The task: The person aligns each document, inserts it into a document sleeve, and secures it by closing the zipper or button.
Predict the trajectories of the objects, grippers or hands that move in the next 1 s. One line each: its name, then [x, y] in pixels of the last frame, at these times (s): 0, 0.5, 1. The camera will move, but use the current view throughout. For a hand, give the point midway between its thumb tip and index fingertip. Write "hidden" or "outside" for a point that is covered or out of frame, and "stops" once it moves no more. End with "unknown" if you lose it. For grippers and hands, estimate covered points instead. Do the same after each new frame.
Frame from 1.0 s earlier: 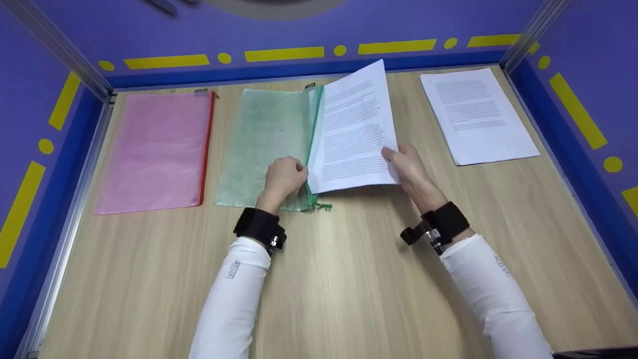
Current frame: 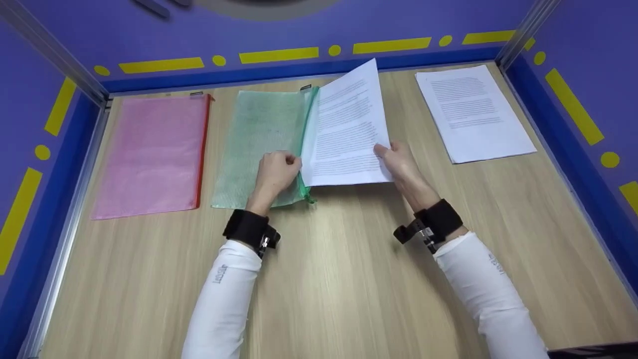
right hand: [378, 150] [373, 150] [364, 149]

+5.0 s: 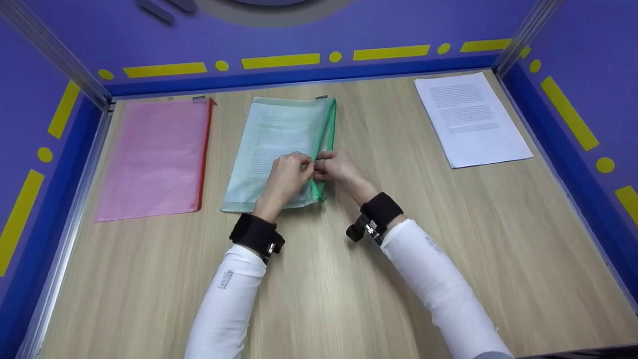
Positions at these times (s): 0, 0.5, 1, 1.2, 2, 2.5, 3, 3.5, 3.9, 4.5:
left hand: [317, 168] [317, 167] [322, 168] [324, 170] [329, 183] [317, 197] [322, 203] [318, 202] [319, 191] [319, 178]
right hand: [318, 165] [338, 160] [362, 158] [364, 156] [359, 163] [363, 166] [362, 168] [360, 170] [359, 170] [350, 171]

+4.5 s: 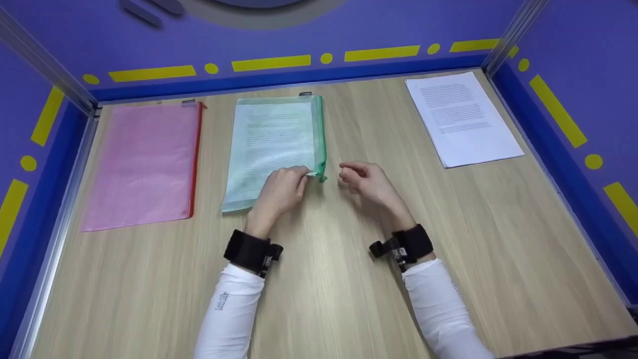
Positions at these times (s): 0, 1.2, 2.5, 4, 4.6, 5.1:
green translucent zipper sleeve: [276, 150] [276, 151] [280, 151] [301, 152] [306, 148] [309, 145]
white printed paper document: [273, 149] [273, 150] [277, 150] [298, 152] [303, 147] [306, 144]
left hand: [312, 181] [313, 182] [313, 177] [312, 177] [296, 173] [289, 171]
right hand: [344, 173] [329, 184] [336, 176] [357, 169] [362, 163] [368, 159]

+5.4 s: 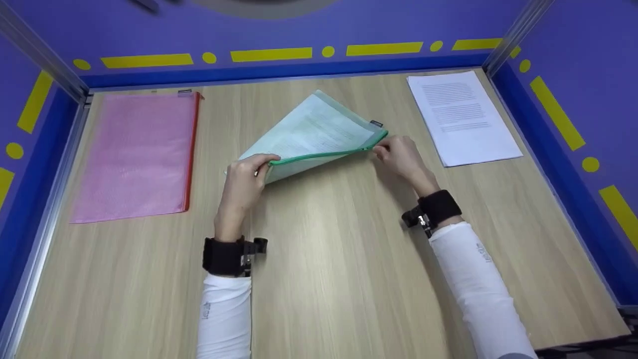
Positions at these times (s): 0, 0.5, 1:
left hand: [280, 164] [268, 163] [261, 163]
right hand: [378, 156] [396, 153] [408, 149]

